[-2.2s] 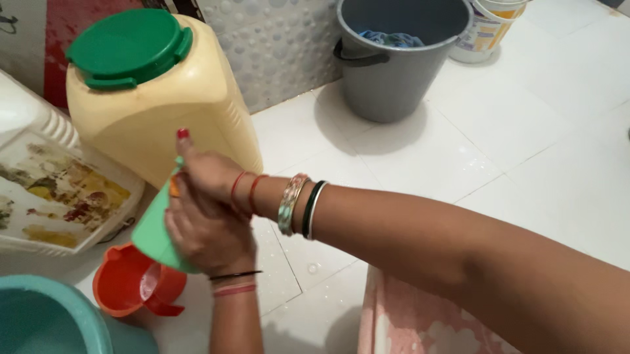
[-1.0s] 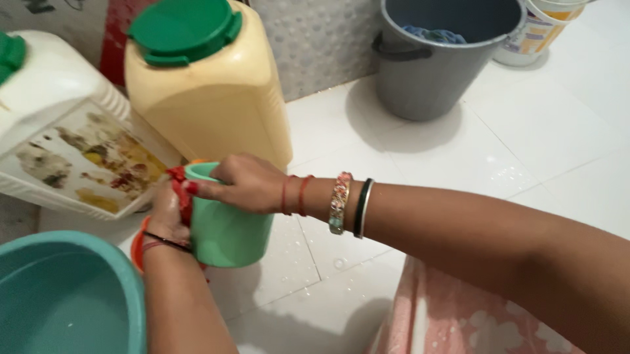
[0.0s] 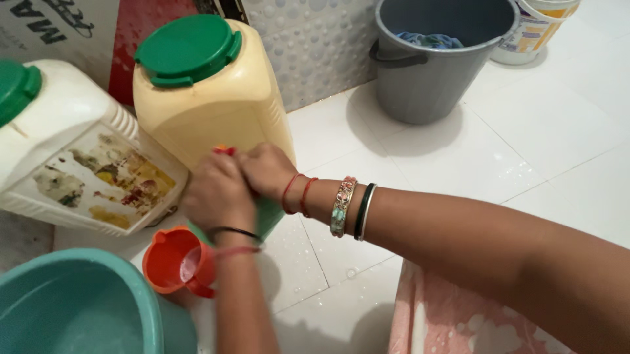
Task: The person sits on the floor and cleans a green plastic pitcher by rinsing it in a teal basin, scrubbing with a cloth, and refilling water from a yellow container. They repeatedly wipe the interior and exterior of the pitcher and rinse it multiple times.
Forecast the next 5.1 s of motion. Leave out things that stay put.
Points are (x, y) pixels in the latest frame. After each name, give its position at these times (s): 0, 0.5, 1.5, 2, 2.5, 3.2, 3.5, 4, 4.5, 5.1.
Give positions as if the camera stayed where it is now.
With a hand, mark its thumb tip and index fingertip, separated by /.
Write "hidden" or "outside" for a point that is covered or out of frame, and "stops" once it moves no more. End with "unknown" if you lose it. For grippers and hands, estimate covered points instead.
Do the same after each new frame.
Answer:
green plastic pitcher: (251, 206) (245, 196) (250, 208) (240, 210) (246, 214) (246, 220) (218, 199) (240, 197) (245, 195) (249, 192)
red and orange cloth: (222, 152) (201, 164) (209, 197) (199, 210) (220, 199) (209, 160) (230, 159) (221, 147) (212, 185) (211, 179)
left hand: (222, 161)/(223, 173) (204, 169)/(214, 186) (189, 179)/(201, 190) (191, 187)/(206, 197) (205, 183)/(206, 196) (202, 160)/(208, 170) (262, 167)/(241, 155) (224, 154)/(223, 167) (199, 160)/(212, 178) (195, 162)/(204, 172)
right hand: (231, 152)/(240, 177) (238, 146)/(247, 174) (240, 156)/(256, 175) (216, 173)/(238, 188) (223, 178)/(229, 183) (220, 165)/(234, 186) (245, 121)/(239, 161) (227, 139)/(242, 164) (230, 143)/(248, 162) (240, 140)/(256, 159)

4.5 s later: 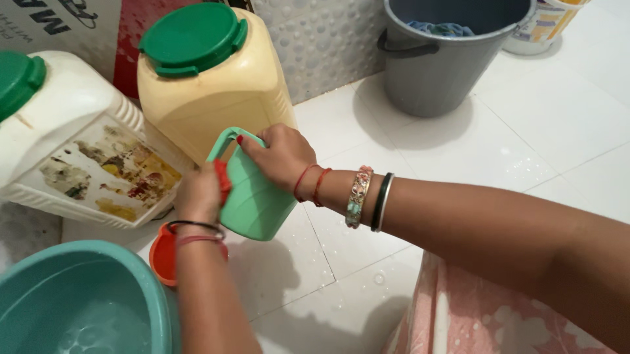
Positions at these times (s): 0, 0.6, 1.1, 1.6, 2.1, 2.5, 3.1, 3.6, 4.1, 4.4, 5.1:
green plastic pitcher: (256, 192) (259, 189) (259, 193) (263, 205) (244, 192) (260, 189) (252, 173) (284, 196) (284, 188) (272, 176) (280, 182)
red and orange cloth: (222, 181) (222, 175) (220, 182) (226, 149) (252, 152) (243, 169) (209, 196) (241, 197) (229, 207) (223, 215) (219, 201)
left hand: (210, 156)/(222, 174) (206, 158)/(214, 168) (201, 166)/(210, 178) (226, 151)/(228, 166) (275, 160)/(256, 150) (224, 153)/(229, 162) (195, 191)/(204, 189) (240, 159)/(237, 173) (222, 180)/(235, 176) (214, 171)/(224, 183) (189, 170)/(191, 188)
right hand: (243, 140)/(259, 159) (251, 137)/(267, 156) (241, 150)/(250, 169) (237, 136)/(250, 174) (244, 123)/(244, 153) (236, 134)/(255, 160) (238, 150)/(246, 147) (253, 176)/(251, 169) (249, 180)/(253, 171) (238, 184)/(241, 178) (247, 154)/(264, 151)

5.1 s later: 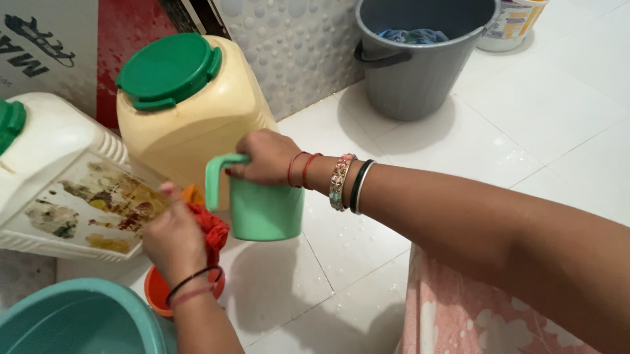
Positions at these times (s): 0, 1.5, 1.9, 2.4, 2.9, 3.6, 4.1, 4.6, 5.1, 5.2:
green plastic pitcher: (264, 197) (238, 190) (244, 202) (246, 194) (247, 195) (245, 194) (208, 218) (254, 238) (242, 249) (243, 249)
red and orange cloth: (206, 221) (168, 180) (187, 200) (196, 192) (211, 182) (178, 187) (204, 171) (182, 192) (196, 246) (199, 242)
left hand: (172, 194)/(177, 211) (176, 197)/(177, 188) (175, 205)/(191, 192) (216, 197)/(214, 201) (227, 188)/(229, 199) (178, 175)/(169, 184) (253, 187)/(218, 178) (222, 187)/(209, 190) (177, 193)/(193, 188) (178, 196)/(193, 197)
right hand: (228, 172)/(245, 168) (238, 143)/(252, 155) (240, 150)/(253, 161) (231, 154)/(248, 165) (213, 138)/(214, 157) (263, 177)/(237, 166) (210, 143)/(228, 187) (196, 165)/(219, 209) (188, 216)/(217, 219) (196, 214)/(221, 218)

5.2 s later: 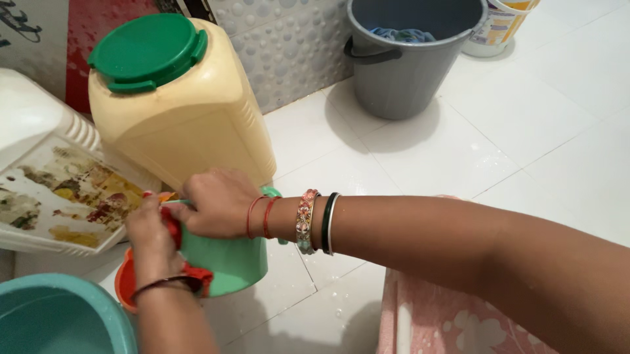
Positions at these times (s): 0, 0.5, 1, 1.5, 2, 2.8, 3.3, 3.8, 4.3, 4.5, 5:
green plastic pitcher: (222, 249) (228, 226) (200, 215) (292, 210) (285, 224) (282, 223) (292, 222) (292, 223) (288, 221) (286, 227) (288, 219)
red and orange cloth: (175, 239) (182, 250) (166, 252) (236, 194) (291, 219) (285, 232) (281, 241) (267, 225) (283, 230) (290, 233) (292, 235)
left hand: (153, 190)/(169, 191) (168, 202)/(197, 201) (152, 218)/(179, 206) (211, 181)/(215, 187) (305, 215)/(301, 209) (305, 231)/(297, 219) (286, 259)/(287, 239) (278, 252)/(281, 236) (323, 252)/(317, 226) (292, 254)/(297, 237) (313, 239)/(307, 234)
right hand: (171, 210)/(199, 215) (160, 189)/(197, 184) (212, 148)/(208, 163) (290, 183)/(279, 178) (288, 200)/(273, 196) (272, 225)/(261, 222) (278, 220)/(264, 221) (275, 213)/(266, 214) (282, 209)/(270, 209) (281, 205)/(271, 202) (289, 200)/(276, 177)

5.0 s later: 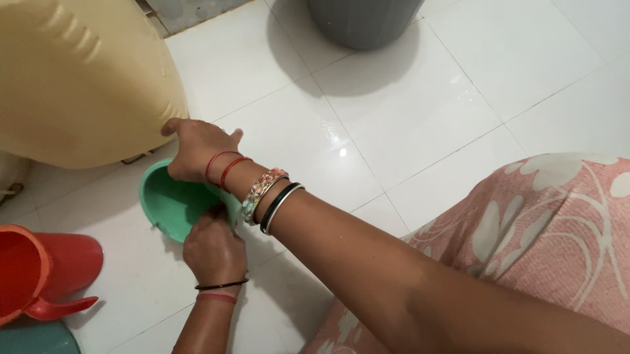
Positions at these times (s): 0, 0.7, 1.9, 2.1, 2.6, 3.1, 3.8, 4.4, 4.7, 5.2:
green plastic pitcher: (187, 199) (195, 204) (170, 212) (174, 213) (171, 223) (178, 219) (157, 233) (161, 244) (168, 254) (181, 254)
red and orange cloth: (203, 215) (210, 218) (204, 232) (217, 225) hidden hidden hidden (186, 232) (124, 214) (129, 233)
left hand: (228, 222)/(221, 215) (206, 247)/(216, 223) (200, 242)/(208, 225) (207, 216)/(210, 202) (209, 210)/(214, 193) (209, 185)/(212, 186) (187, 202)/(186, 194) (179, 230)/(166, 216) (126, 219)/(96, 213) (131, 232)/(108, 211)
right hand: (183, 175)/(168, 139) (187, 179)/(160, 163) (155, 199)/(129, 194) (152, 199)/(145, 184) (139, 205)/(148, 197) (151, 193)/(154, 194) (164, 198)/(140, 199) (164, 210)/(148, 200) (142, 222)/(152, 213) (169, 216)/(146, 208)

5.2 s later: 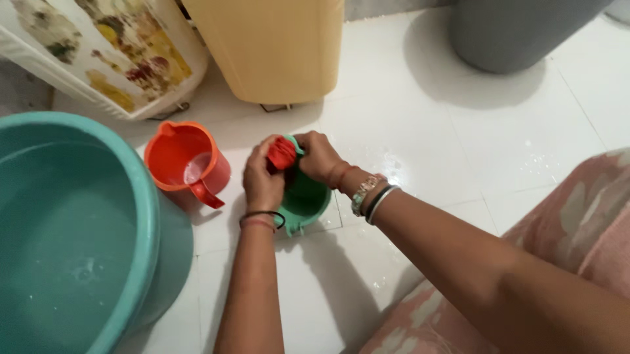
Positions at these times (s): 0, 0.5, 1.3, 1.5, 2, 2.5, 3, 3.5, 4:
green plastic pitcher: (299, 191) (307, 200) (300, 190) (300, 191) (301, 196) (296, 187) (293, 186) (278, 167) (278, 166)
red and orange cloth: (282, 155) (281, 174) (238, 171) (277, 176) (269, 189) (268, 170) (264, 188) (250, 143) (242, 133)
left hand: (283, 155)/(275, 133) (279, 159)/(273, 156) (232, 162)/(225, 142) (278, 167)/(270, 147) (276, 177)/(280, 169) (268, 171)/(256, 166) (268, 193)/(256, 182) (247, 146)/(233, 126) (217, 116)/(215, 102)
right hand: (302, 157)/(287, 145) (313, 166)/(305, 157) (322, 162)/(312, 151) (319, 161)/(314, 153) (318, 163)/(310, 154) (316, 165)/(306, 148) (311, 168)/(297, 147) (289, 126)/(272, 103) (280, 122)/(263, 94)

